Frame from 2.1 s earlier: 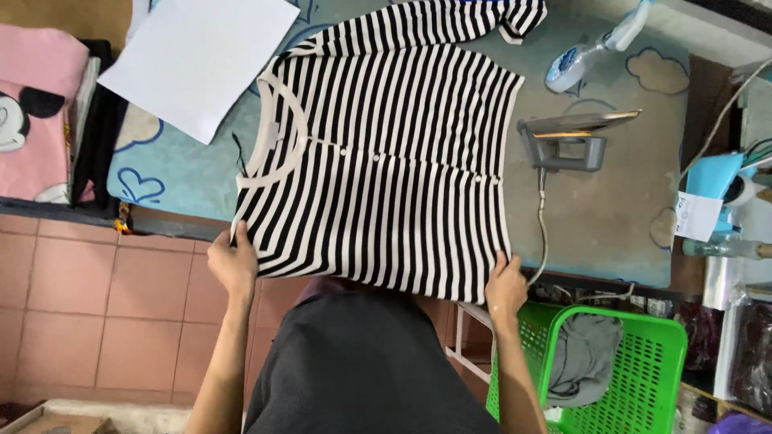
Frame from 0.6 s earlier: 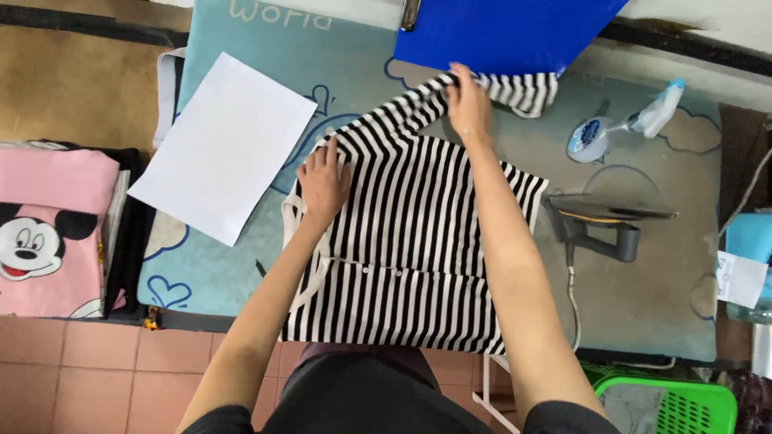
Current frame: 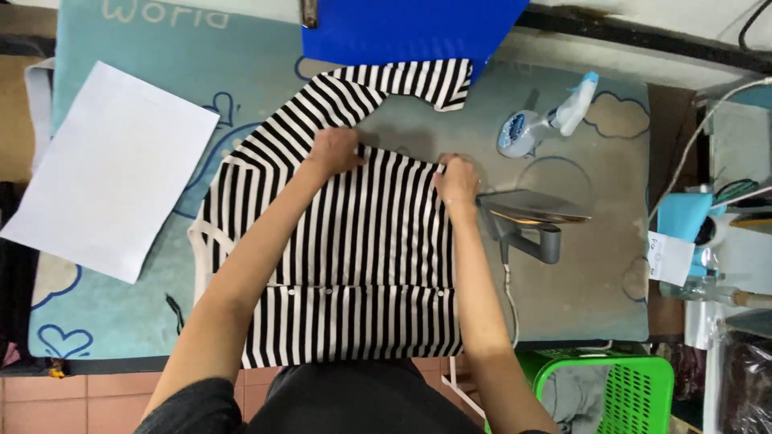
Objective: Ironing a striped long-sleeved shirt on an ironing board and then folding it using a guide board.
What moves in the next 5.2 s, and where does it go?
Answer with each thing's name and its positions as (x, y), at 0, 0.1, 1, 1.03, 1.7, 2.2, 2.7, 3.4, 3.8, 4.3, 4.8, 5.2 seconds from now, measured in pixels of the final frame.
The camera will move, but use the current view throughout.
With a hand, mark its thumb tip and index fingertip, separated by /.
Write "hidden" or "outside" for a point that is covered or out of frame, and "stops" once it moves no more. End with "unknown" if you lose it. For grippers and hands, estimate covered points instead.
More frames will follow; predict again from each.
black and white striped shirt: (350, 259) (348, 258) (349, 264) (353, 264) (338, 292) stops
white sheet of paper: (111, 171) (111, 171) (111, 171) (111, 171) (219, 161) (387, 225) (385, 224) (400, 243) (405, 245) (404, 243) (376, 217) (366, 215)
gray clothes iron: (531, 224) (531, 224) (531, 224) (531, 224) (531, 224) (531, 217) (468, 203) (445, 241) (437, 230) (450, 221) (429, 250) (389, 184)
left hand: (360, 165)/(352, 150) (362, 159)/(351, 138) (330, 175)/(331, 156) (303, 181)/(301, 157) (253, 207)/(252, 184) (397, 275)/(417, 267) (324, 245)/(292, 236) (335, 260)/(323, 246) (331, 249)/(325, 249) (336, 252)/(334, 254) (308, 231)/(307, 234) (302, 224)/(300, 227)
right hand: (438, 173)/(443, 165) (447, 167)/(453, 161) (408, 229)/(410, 212) (403, 234)/(405, 217) (448, 259)/(454, 250) (533, 226)/(547, 225) (465, 194)/(495, 204) (429, 244)/(449, 220) (411, 225)/(439, 221) (425, 213)/(456, 212) (406, 255)/(433, 247) (371, 173)/(400, 171)

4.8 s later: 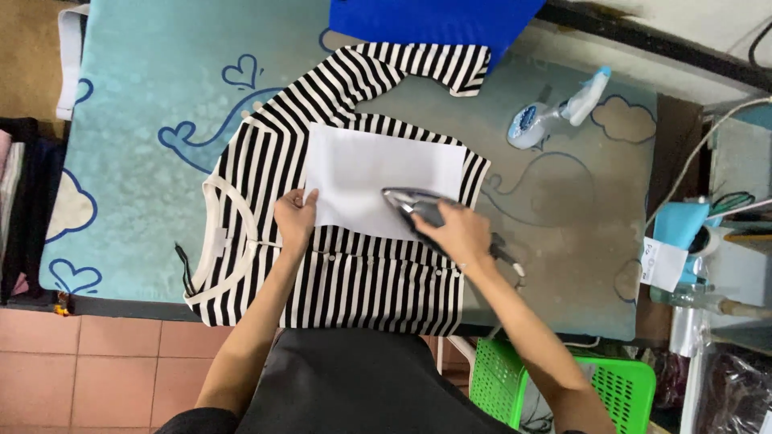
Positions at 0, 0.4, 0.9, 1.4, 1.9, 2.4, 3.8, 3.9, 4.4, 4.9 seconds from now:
white sheet of paper: (381, 183) (371, 178) (365, 178) (317, 196) (264, 205) (264, 205) (315, 207) (319, 203) (344, 160) (432, 217)
gray clothes iron: (428, 217) (396, 152) (373, 182) (341, 212) (260, 216) (261, 173) (450, 189) (495, 188) (562, 240) (550, 196)
left hand: (313, 195)/(312, 199) (309, 187)/(305, 191) (307, 202)/(301, 205) (262, 223)/(254, 222) (197, 188)/(185, 186) (215, 178)/(211, 183) (242, 207)/(237, 208) (248, 206)/(243, 209) (265, 192)/(265, 197) (354, 210)/(351, 210)
right hand: (406, 221)/(433, 219) (380, 141)/(408, 142) (356, 183)/(388, 180) (333, 211)/(357, 202) (248, 217)/(281, 211) (255, 167)/(283, 162) (454, 164)/(477, 180) (499, 179)/(517, 182) (559, 240)/(554, 244) (542, 209)/(572, 209)

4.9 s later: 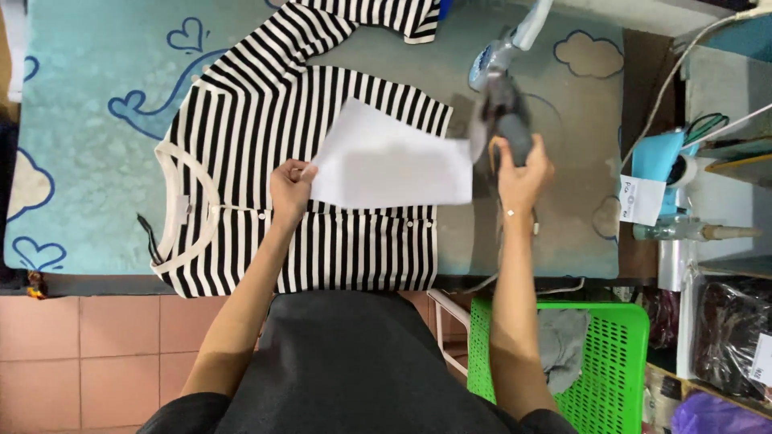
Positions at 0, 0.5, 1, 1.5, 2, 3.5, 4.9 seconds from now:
black and white striped shirt: (308, 217) (308, 217) (290, 170) (285, 196) (285, 196) (306, 197) (282, 347)
white sheet of paper: (388, 159) (396, 184) (402, 177) (402, 177) (399, 181) (115, 82) (115, 82)
gray clothes iron: (499, 118) (429, 180) (418, 176) (407, 171) (543, 129) (539, 161) (539, 161)
left hand: (315, 166)/(313, 167) (358, 134)/(354, 122) (430, 112)/(422, 91) (344, 110)/(333, 90) (335, 175)/(309, 157) (188, 262)/(169, 272) (181, 387)/(174, 382)
right hand: (501, 142)/(530, 138) (418, 172)/(439, 167) (409, 170)/(428, 169) (391, 167)/(411, 170) (547, 137)/(545, 149) (240, 82)/(225, 57) (337, 365)/(354, 366)

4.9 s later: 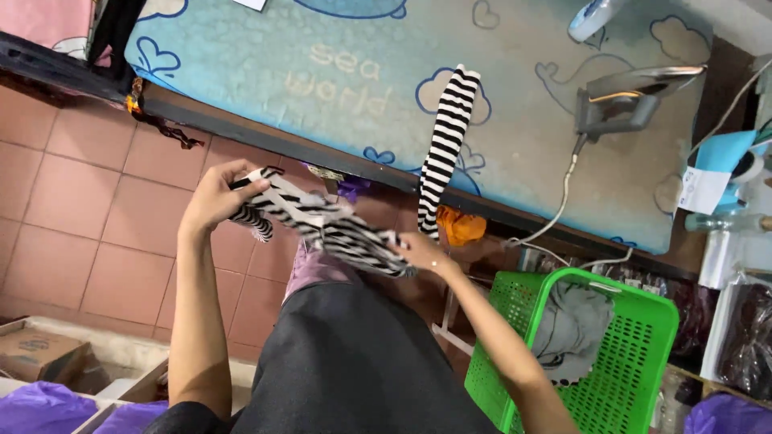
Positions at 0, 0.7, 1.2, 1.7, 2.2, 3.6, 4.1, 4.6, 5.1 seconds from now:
black and white striped shirt: (332, 231) (283, 139) (292, 101) (270, 83) (289, 62) (307, 64) (315, 68) stops
gray clothes iron: (627, 99) (627, 99) (627, 99) (627, 99) (627, 99) (627, 99) (624, 110) (700, 113) (702, 122)
left hand: (273, 185)/(268, 179) (121, 42)/(115, 39) outside (402, 88)/(415, 66) (427, 81)/(423, 44) (479, 109)/(483, 104) (484, 123)/(492, 107) (501, 130)/(505, 114) (567, 149)/(553, 144)
right hand: (388, 250)/(402, 258) (393, 120)/(393, 114) (389, 16)/(402, 23) (491, 100)/(503, 108) (565, 167)/(577, 173) (595, 175)/(598, 169) (599, 145)/(634, 143) (705, 130)/(722, 133) (573, 181)/(582, 181)

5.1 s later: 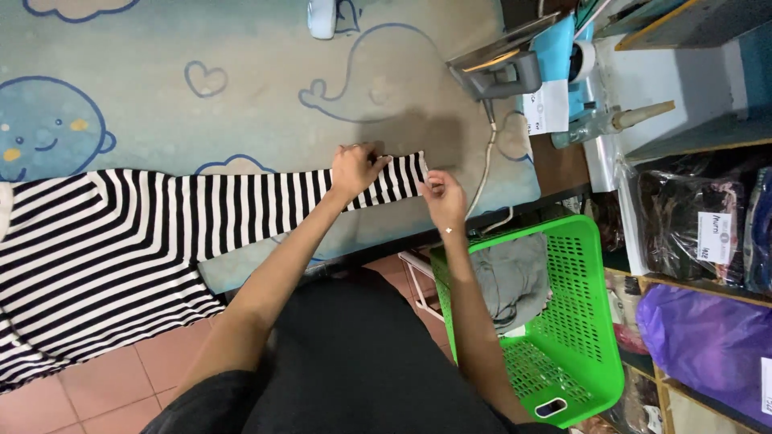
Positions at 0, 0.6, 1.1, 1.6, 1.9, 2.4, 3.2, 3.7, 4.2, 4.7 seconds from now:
black and white striped shirt: (66, 271) (39, 285) (14, 297) (22, 292) (21, 290) (23, 298) (71, 278) stops
gray clothes iron: (501, 65) (501, 65) (501, 65) (501, 65) (501, 65) (501, 65) (501, 65) (501, 65) (459, 30) (238, 103)
left hand: (391, 160)/(376, 161) (278, 161)/(277, 146) (210, 202)/(183, 180) (239, 209)/(207, 176) (264, 216)/(249, 181) (194, 179)/(182, 170) (325, 212)/(324, 173) (395, 202)/(400, 169) (337, 199)/(323, 164) (274, 204)/(224, 181)
right hand: (418, 184)/(429, 176) (423, 166)/(426, 163) (405, 161)/(418, 163) (418, 175)/(432, 151) (420, 150)/(431, 162) (444, 136)/(447, 149) (328, 184)/(334, 152) (456, 142)/(484, 127) (458, 53)/(486, 36) (219, 107)/(241, 92)

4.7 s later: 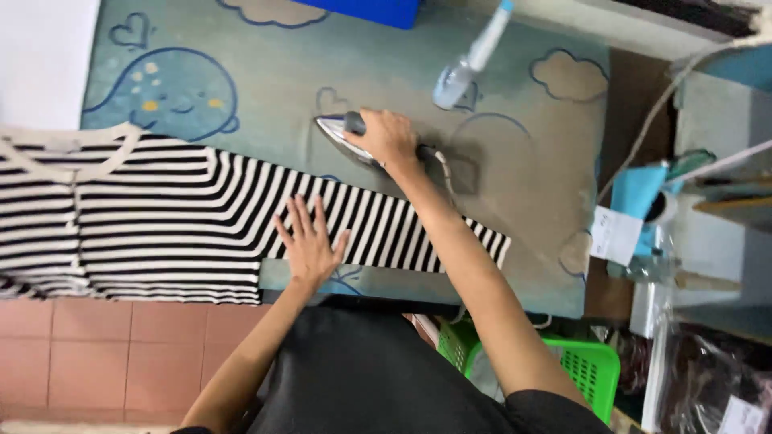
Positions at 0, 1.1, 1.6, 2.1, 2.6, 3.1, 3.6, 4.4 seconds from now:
black and white striped shirt: (109, 223) (109, 223) (109, 223) (109, 223) (109, 223) (109, 223) (109, 223) (72, 255)
gray clothes iron: (359, 137) (339, 232) (477, 251) (217, 186) (398, 239) (530, 242) (591, 188) (565, 196)
left hand: (350, 231)/(318, 197) (293, 202)/(288, 175) (329, 213)/(323, 182) (159, 236)/(156, 219) (331, 233)/(331, 204) (406, 246)/(407, 208) (407, 248)/(408, 208) (175, 206)/(168, 189)
right hand: (343, 135)/(365, 130) (336, 215)/(363, 230) (484, 230)/(504, 246) (207, 175)/(235, 176) (405, 221)/(426, 238) (531, 222)/(550, 242) (585, 197)/(594, 200) (314, 217)/(329, 207)

